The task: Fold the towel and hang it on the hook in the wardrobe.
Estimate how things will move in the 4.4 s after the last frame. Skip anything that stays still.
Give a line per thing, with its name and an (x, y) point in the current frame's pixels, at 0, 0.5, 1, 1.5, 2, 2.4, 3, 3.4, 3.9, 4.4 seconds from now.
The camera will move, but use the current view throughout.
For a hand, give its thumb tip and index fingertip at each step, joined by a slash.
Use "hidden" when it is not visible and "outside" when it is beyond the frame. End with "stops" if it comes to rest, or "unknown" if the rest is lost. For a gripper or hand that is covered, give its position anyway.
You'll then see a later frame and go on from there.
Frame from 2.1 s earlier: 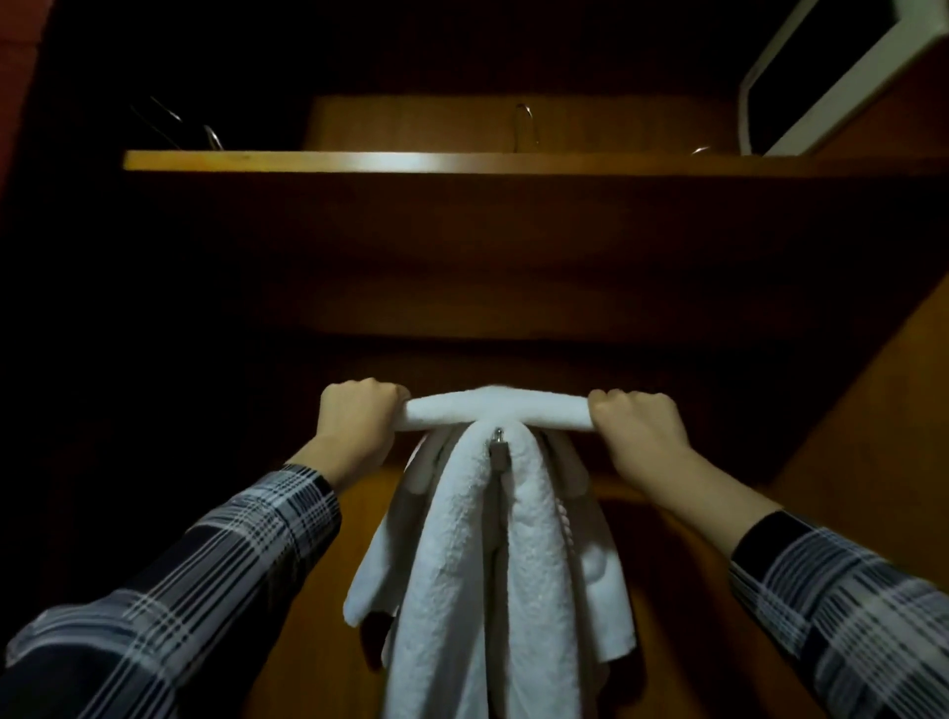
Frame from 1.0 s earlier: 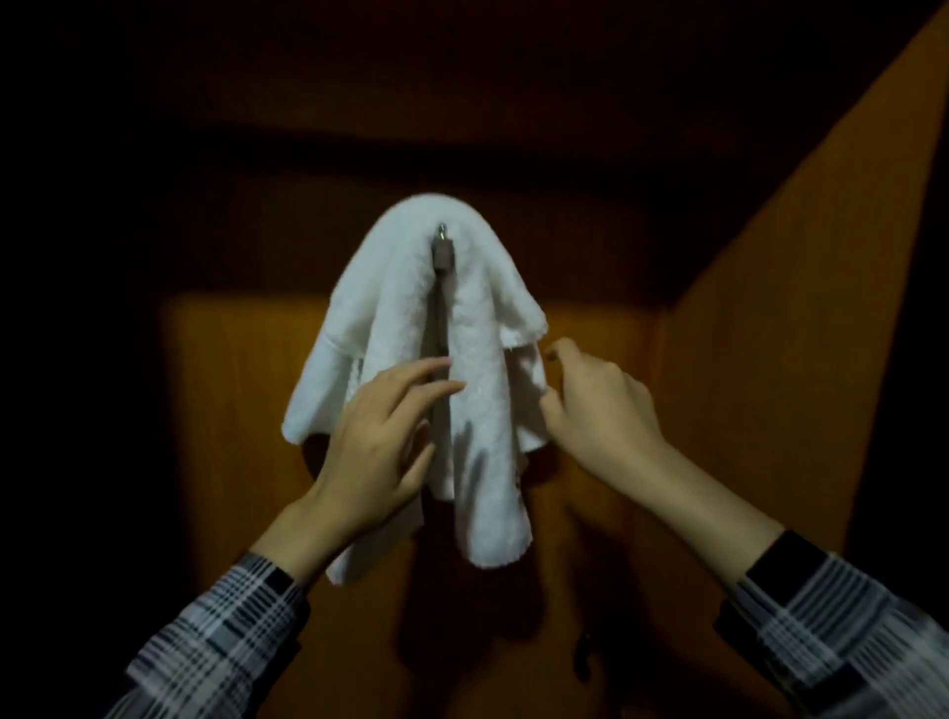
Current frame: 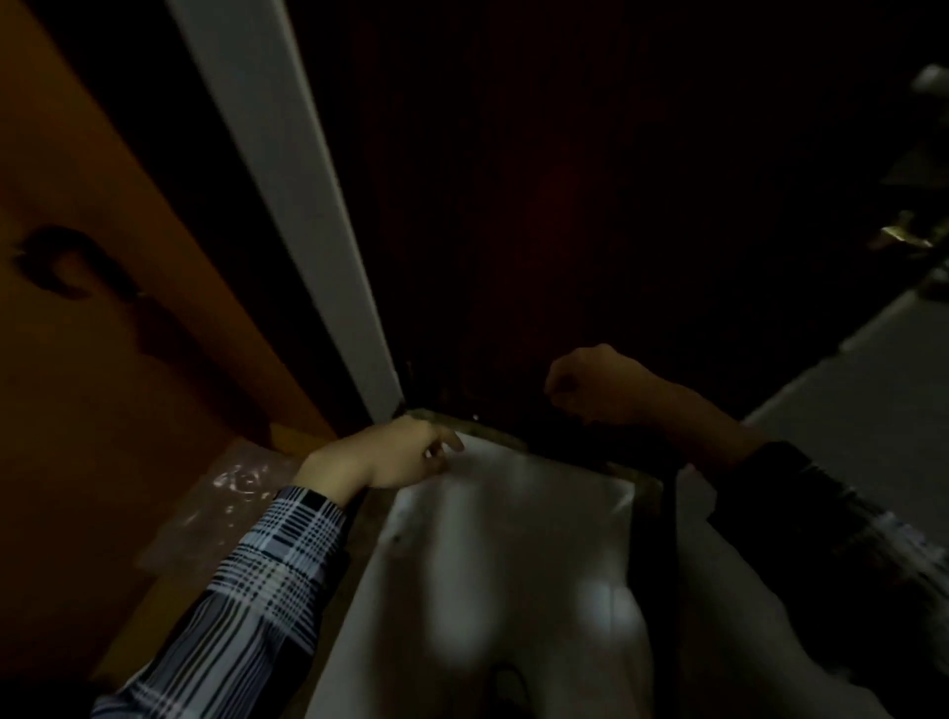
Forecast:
white towel with blue flower: (605, 611) (605, 611) (605, 611) (605, 611) (612, 689) (597, 708) outside outside (180, 633) (138, 527)
left hand: (444, 460)/(466, 445) (541, 615)/(549, 598) (548, 708)/(554, 695) (552, 701)/(557, 686) outside/(566, 713) outside/(569, 688) (548, 700)/(559, 713) (429, 690)/(452, 687) outside outside
right hand: (553, 389)/(548, 396) (673, 670)/(662, 649) outside outside outside (587, 697)/(586, 702) (566, 699)/(562, 689) (495, 675)/(496, 673) (342, 565)/(387, 584) (235, 399)/(195, 375)

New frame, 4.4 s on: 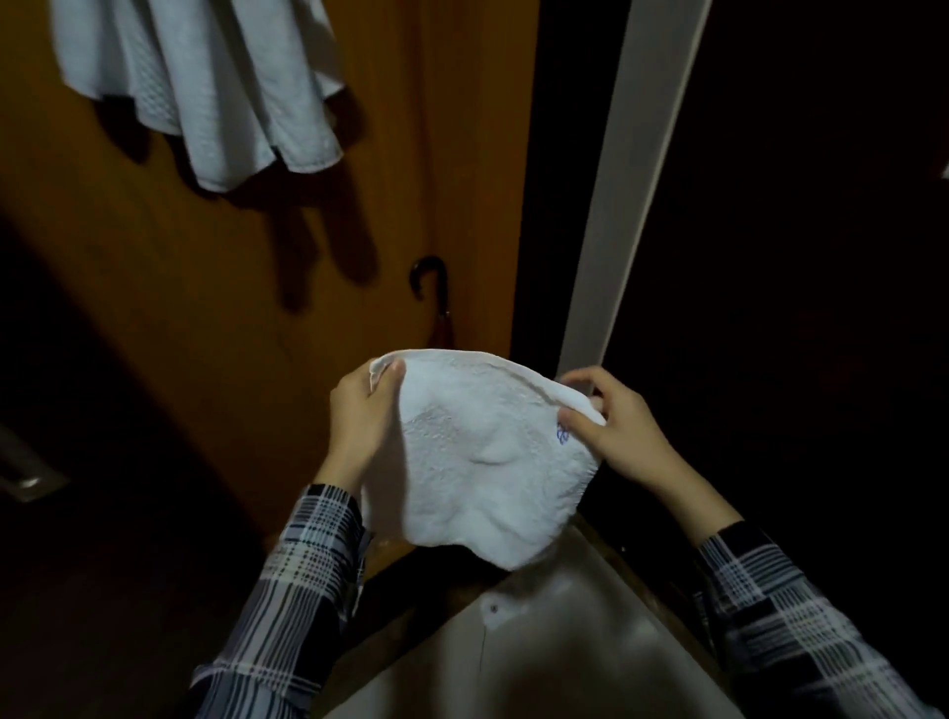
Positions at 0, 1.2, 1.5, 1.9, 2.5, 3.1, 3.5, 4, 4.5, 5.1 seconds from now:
white towel with blue flower: (474, 452) (484, 390) (465, 406) (447, 423) (434, 429) (425, 458) (428, 455) (454, 420) (454, 414) (475, 404)
left hand: (396, 355)/(399, 348) (420, 295)/(475, 299) (443, 323)/(457, 316) (424, 346)/(440, 371) (372, 381)/(373, 406) (388, 380)/(411, 381) (403, 374)/(420, 374) (414, 340)/(436, 342) (451, 338)/(451, 323) (508, 354)/(483, 316)
right hand: (558, 411)/(552, 387) (445, 300)/(458, 317) (436, 327)/(444, 342) (478, 375)/(480, 359) (460, 361)/(484, 347) (497, 412)/(451, 420) (451, 410)/(452, 393) (441, 350)/(452, 338) (442, 344)/(439, 328) (450, 315)/(453, 304)

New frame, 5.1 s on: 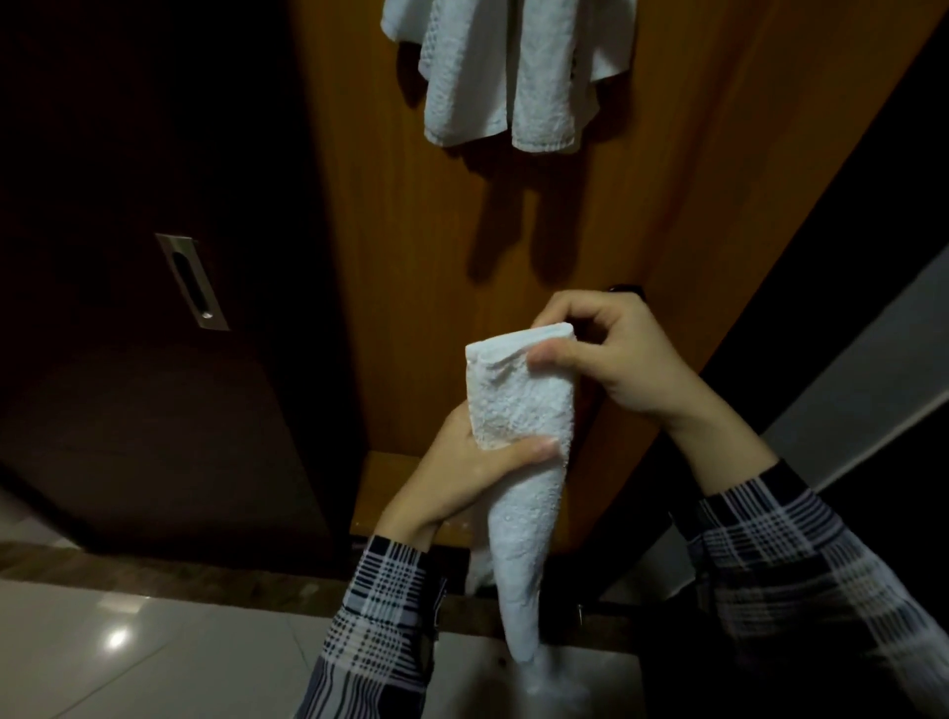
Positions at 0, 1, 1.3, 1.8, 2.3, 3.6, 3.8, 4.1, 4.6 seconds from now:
white towel with blue flower: (522, 474) (468, 442) (419, 444) (432, 434) (485, 206) outside outside outside outside
left hand: (564, 447)/(563, 382) (434, 375)/(452, 361) (364, 380)/(384, 369) (363, 391)/(358, 382) (356, 266)/(355, 232) outside outside outside outside
right hand: (519, 359)/(529, 348) (482, 494)/(482, 482) (494, 529)/(491, 504) (515, 513)/(516, 486) (630, 268)/(623, 253) outside outside outside outside

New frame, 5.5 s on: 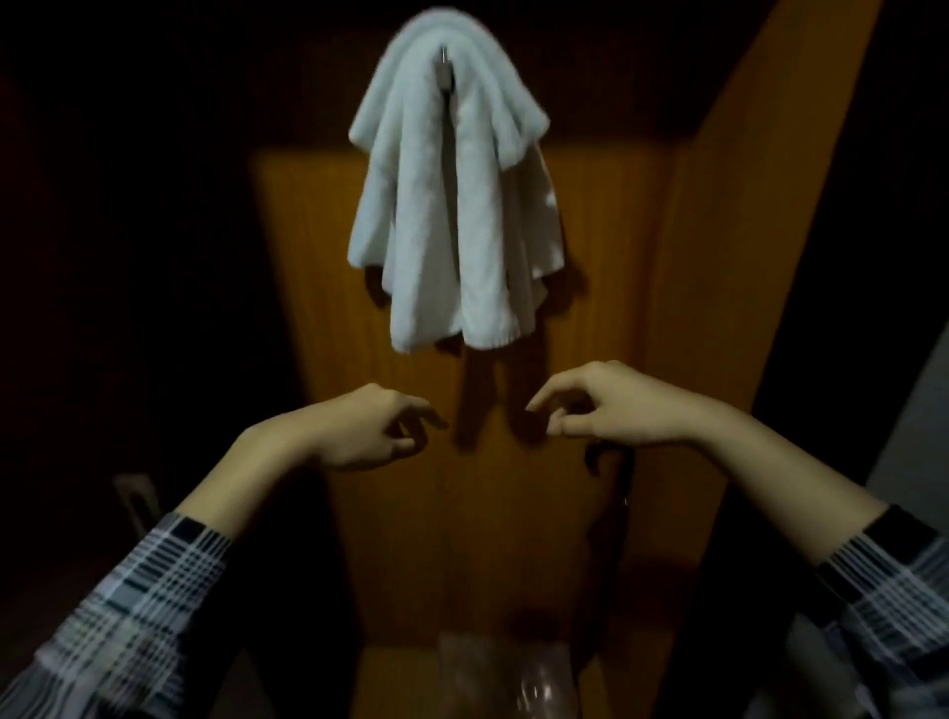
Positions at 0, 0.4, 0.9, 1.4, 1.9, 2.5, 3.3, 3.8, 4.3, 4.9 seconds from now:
left hand: (416, 441)/(446, 422) outside outside outside outside outside outside outside outside outside
right hand: (543, 431)/(521, 413) outside outside outside outside outside outside outside outside outside

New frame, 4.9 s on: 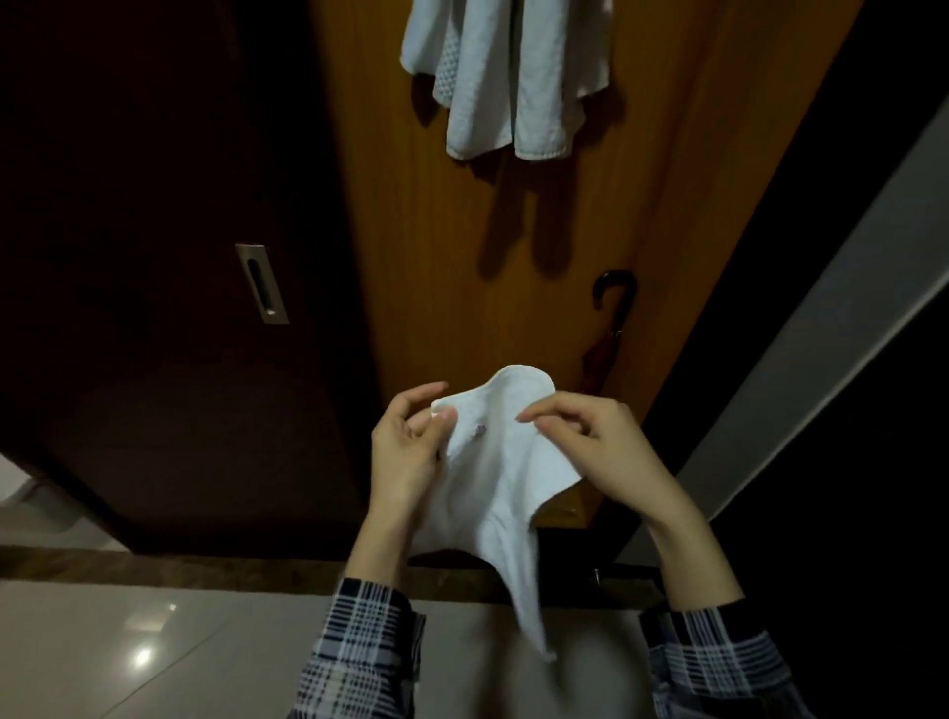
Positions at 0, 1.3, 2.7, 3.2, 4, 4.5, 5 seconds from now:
white towel with dark red flower: (492, 467) (429, 514) (412, 503) (427, 547) (472, 504) (495, 537) (495, 504)
left hand: (453, 411)/(446, 387) (416, 421)/(438, 416) (362, 421)/(381, 420) (411, 431)/(415, 401) (466, 452)/(449, 389) (518, 491)/(513, 413) (498, 434)/(512, 421)
right hand: (539, 416)/(516, 416) (421, 433)/(442, 427) (448, 486)/(443, 496) (429, 446)/(457, 432) (474, 444)/(479, 412) (476, 424)/(483, 413) (472, 416)/(463, 415)

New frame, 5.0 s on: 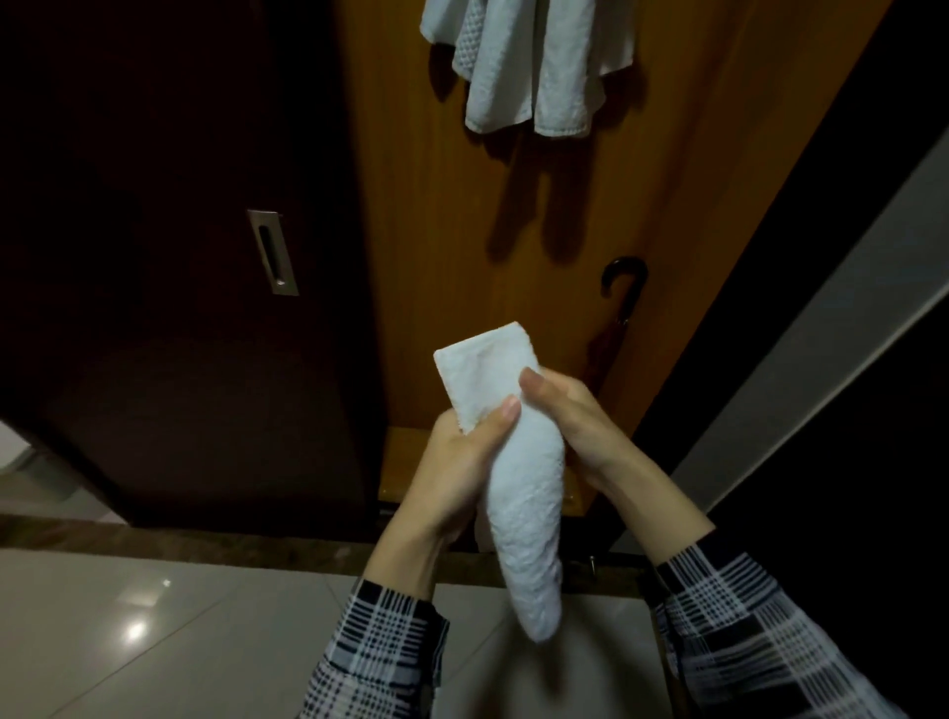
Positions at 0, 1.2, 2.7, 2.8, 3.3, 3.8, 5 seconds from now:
white towel with dark red flower: (516, 471) (413, 454) outside outside outside outside outside
left hand: (525, 398)/(537, 388) (337, 410)/(340, 406) outside outside outside outside outside
right hand: (501, 378)/(485, 382) (527, 485)/(523, 476) outside outside outside outside outside

